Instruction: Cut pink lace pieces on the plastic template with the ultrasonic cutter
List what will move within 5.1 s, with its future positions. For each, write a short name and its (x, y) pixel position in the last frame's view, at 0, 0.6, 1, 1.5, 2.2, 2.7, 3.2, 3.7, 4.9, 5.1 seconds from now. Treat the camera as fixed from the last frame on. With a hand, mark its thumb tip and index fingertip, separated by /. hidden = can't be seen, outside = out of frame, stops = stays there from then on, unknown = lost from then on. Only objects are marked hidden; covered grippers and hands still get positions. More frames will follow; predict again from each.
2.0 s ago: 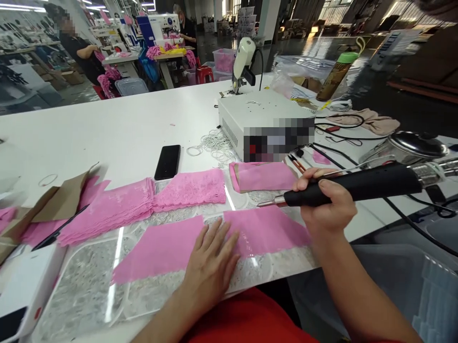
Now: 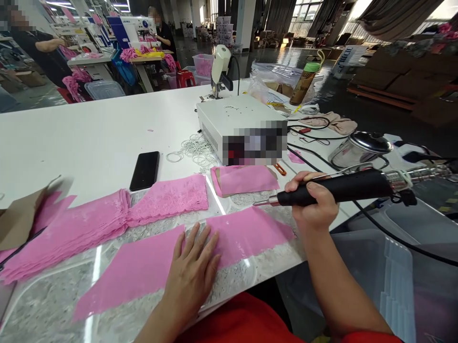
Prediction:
black ultrasonic cutter handpiece: (341, 189) (343, 198) (335, 200) (336, 202) (343, 204) (339, 205) (330, 203) (353, 208) (381, 224) (383, 225)
left hand: (212, 254)/(219, 234) (250, 238)/(256, 227) (260, 235)/(262, 222) (260, 235)/(262, 222) (259, 235)/(262, 222) (260, 236)/(262, 221) (259, 235)/(262, 220) (261, 236)/(263, 218) stops
right hand: (306, 187)/(306, 184) (320, 193)/(318, 188) (317, 194)/(317, 187) (313, 195)/(314, 188) (319, 197)/(319, 189) (317, 196)/(317, 189) (311, 194)/(312, 190) (332, 199)/(331, 194) (359, 211)/(356, 205) (361, 214)/(358, 208)

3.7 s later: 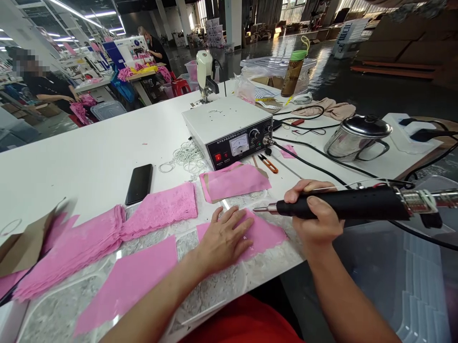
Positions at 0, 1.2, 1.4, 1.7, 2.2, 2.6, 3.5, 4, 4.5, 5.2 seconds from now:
black ultrasonic cutter handpiece: (347, 203) (384, 219) (386, 220) (387, 220) (405, 223) (434, 234) (451, 227) (356, 264) (263, 301) (263, 301)
lined pink lace panel: (250, 234) (250, 234) (250, 234) (250, 234) (250, 234) (250, 234) (250, 234) (237, 228) (170, 268) (143, 283)
left hand: (250, 241)/(253, 222) (250, 238)/(255, 222) (251, 238)/(256, 221) (250, 237)/(256, 221) (251, 237)/(256, 222) (251, 235)/(256, 222) (252, 232)/(257, 220) (280, 241)/(283, 241) (113, 285)/(128, 264) (83, 318)/(94, 315)
right hand: (309, 200)/(308, 194) (337, 212)/(334, 205) (339, 214)/(336, 208) (337, 215)/(335, 207) (350, 216)/(347, 209) (368, 224)/(364, 215) (380, 212)/(382, 199) unknown

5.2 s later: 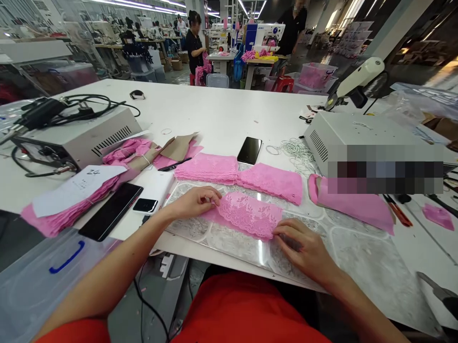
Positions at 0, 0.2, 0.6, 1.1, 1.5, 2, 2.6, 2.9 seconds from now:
lined pink lace panel: (215, 217) (238, 222) (238, 219) (235, 196) (202, 152) (202, 161) stops
lined pink lace panel: (249, 213) (243, 215) (241, 215) (236, 192) (204, 148) (207, 160) stops
left hand: (214, 204)/(218, 208) (206, 211)/(213, 215) (203, 222)/(211, 216) (198, 175)/(198, 180) (178, 157)/(174, 162) (244, 176)/(242, 176) (254, 168)/(249, 169) (254, 159)/(254, 166)
right hand: (279, 236)/(272, 236) (276, 234)/(269, 236) (268, 242)/(261, 235) (267, 183)/(268, 192) (228, 156)/(225, 158) (286, 185)/(282, 183) (286, 183)/(283, 182) (275, 182)/(272, 179)

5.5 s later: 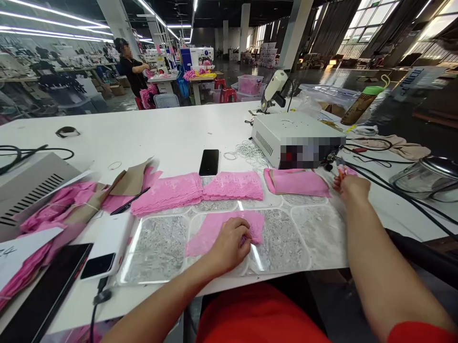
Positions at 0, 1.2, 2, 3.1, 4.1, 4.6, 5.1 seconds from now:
orange thread snips: hidden (263, 243) (262, 242) (267, 237) (264, 232) (269, 223) (249, 230)
left hand: (245, 239)/(250, 241) (246, 238)/(250, 240) (244, 237)/(250, 241) (246, 234)/(250, 238) (243, 227)/(246, 231) (246, 236)/(249, 241) (240, 234)/(246, 232)

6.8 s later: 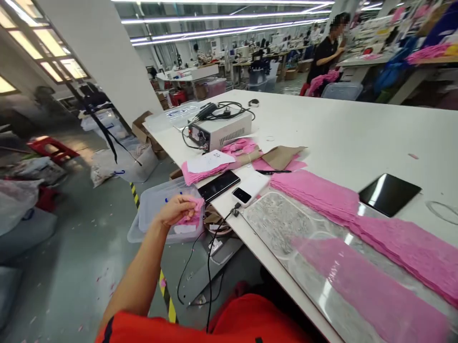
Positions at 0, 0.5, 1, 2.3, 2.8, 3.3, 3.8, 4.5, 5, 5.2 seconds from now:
pink lace piece: (192, 209) (197, 216) hidden hidden hidden hidden hidden hidden hidden hidden
pink lace piece: (408, 248) (408, 248) (408, 248) (408, 248) (444, 252) (445, 253) (443, 252) (448, 251) outside outside
left hand: (201, 204)/(203, 206) (210, 203)/(211, 202) unknown

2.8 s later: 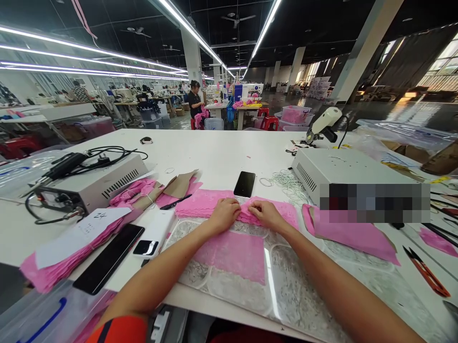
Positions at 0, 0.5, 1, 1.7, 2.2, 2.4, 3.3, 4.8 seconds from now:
pink lace piece: (272, 211) (272, 211) (271, 211) (271, 210) (273, 210) (297, 208) (345, 281) (360, 303)
sheer pink lining piece: (354, 234) (354, 234) (354, 234) (354, 234) (354, 234) (354, 234) (356, 226) (344, 269)
left hand: (244, 212)/(243, 205) (244, 209)/(243, 203) (243, 209)/(242, 202) (242, 211)/(245, 208) (273, 221)/(263, 216) (286, 216)/(280, 218) (323, 232)/(321, 231) (318, 278)/(316, 287)
right hand: (249, 208)/(252, 215) (248, 212)/(250, 217) (248, 209)/(254, 216) (252, 205)/(254, 210) (269, 193)/(269, 197) (299, 192)/(295, 196) (371, 256)/(365, 259) (435, 321)/(417, 303)

